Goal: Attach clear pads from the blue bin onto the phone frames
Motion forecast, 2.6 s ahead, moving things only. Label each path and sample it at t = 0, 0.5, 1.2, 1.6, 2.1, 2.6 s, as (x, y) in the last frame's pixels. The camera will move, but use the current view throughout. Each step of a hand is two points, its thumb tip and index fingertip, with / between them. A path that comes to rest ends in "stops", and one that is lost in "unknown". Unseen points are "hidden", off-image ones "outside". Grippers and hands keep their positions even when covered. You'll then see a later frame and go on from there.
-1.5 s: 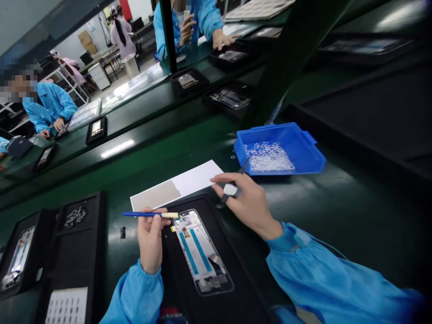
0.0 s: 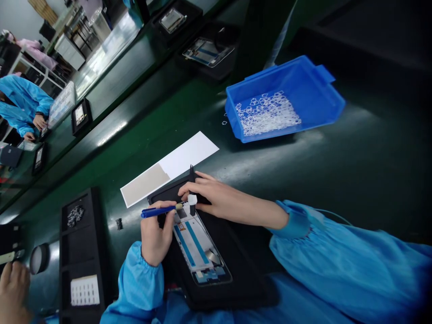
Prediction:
blue pen tool with cream tip: (161, 211) (171, 213) (176, 216) (121, 219) (191, 225) (192, 226)
left hand: (171, 209)/(172, 205) (177, 210)/(180, 205) (177, 213)/(181, 208) (136, 209)/(139, 214) (175, 213)/(180, 207) (179, 211)/(180, 206)

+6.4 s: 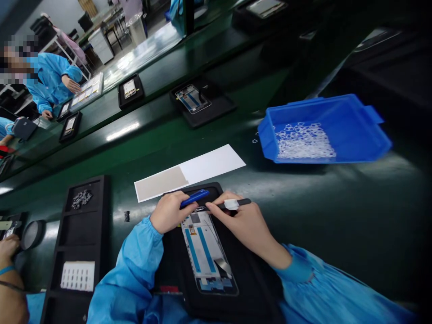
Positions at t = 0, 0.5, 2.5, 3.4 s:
blue pen tool with cream tip: (194, 198) (196, 199) (175, 251) (91, 174)
black tray with phone frame: (207, 252) (207, 252) (207, 252) (113, 157)
left hand: (194, 205)/(194, 206) (194, 206)/(193, 206) (183, 261)/(170, 238) (102, 171)/(103, 171)

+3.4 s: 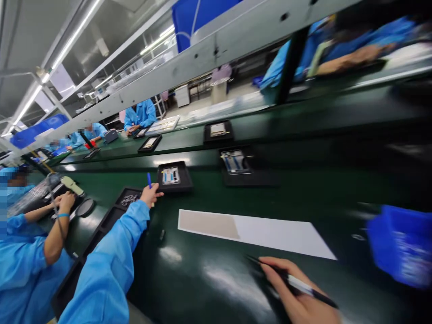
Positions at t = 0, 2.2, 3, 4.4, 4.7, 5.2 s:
blue pen tool with cream tip: (149, 181) outside (158, 234) (155, 226) (162, 233) (189, 264)
black tweezers with white wrap: (296, 283) (286, 266) (287, 267) (287, 266) (283, 273) (220, 253)
black tray with phone frame: (173, 176) (163, 168) stops
black tray with phone frame: (239, 164) (230, 294) (245, 318) stops
left hand: (159, 183)/(157, 183) outside (161, 233)/(162, 232) (161, 228)/(161, 227) (169, 234)/(171, 232) (196, 252)/(202, 250)
right hand: (265, 264)/(260, 263) (265, 259)/(263, 245) (270, 263)/(261, 245) (271, 261)/(260, 245) (263, 263)/(252, 246) (201, 250)/(202, 241)

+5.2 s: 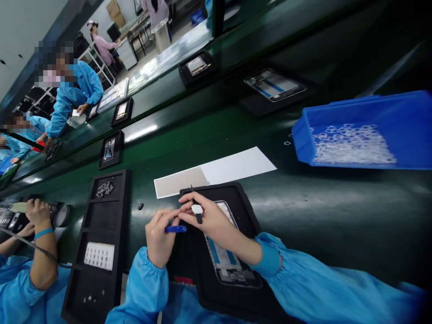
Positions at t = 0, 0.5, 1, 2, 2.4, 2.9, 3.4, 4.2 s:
blue pen tool with cream tip: (174, 229) (164, 212) (132, 223) (171, 228) (165, 206) (175, 217) (177, 203) (185, 199)
black tweezers with white wrap: (196, 207) (220, 203) (227, 201) (229, 205) (232, 204) (238, 201) (238, 197) (261, 186)
left hand: (177, 216)/(182, 211) (152, 210)/(157, 202) (136, 213)/(147, 215) (185, 220)/(190, 225) (175, 201)/(174, 202) (190, 206)/(186, 210) (190, 196)/(185, 203) (201, 198)/(196, 197)
right hand: (180, 213)/(180, 203) (197, 205)/(200, 197) (205, 204)/(208, 195) (204, 208)/(208, 199) (207, 205)/(210, 196) (214, 201)/(216, 193) (222, 200)/(221, 189) (257, 184)/(246, 181)

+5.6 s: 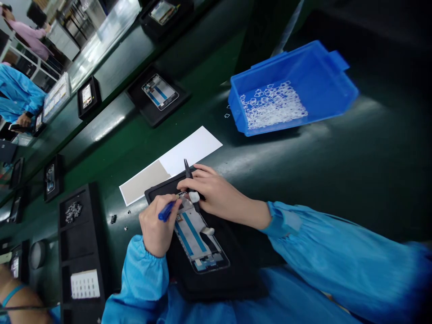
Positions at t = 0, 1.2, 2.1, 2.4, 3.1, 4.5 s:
blue pen tool with cream tip: (167, 211) (189, 221) (175, 187) (183, 189) (185, 190) (176, 191)
black tweezers with white wrap: (192, 189) (193, 193) (188, 155) (188, 149) (187, 157) (201, 196)
left hand: (177, 200)/(176, 200) (171, 212)/(178, 204) (168, 188)/(165, 179) (175, 187)/(170, 178) (176, 188)/(176, 177) (175, 199)/(174, 203)
right hand: (201, 192)/(180, 191) (199, 195)/(181, 196) (172, 159)/(173, 162) (172, 153)/(177, 155) (174, 163)/(182, 163) (179, 196)/(192, 203)

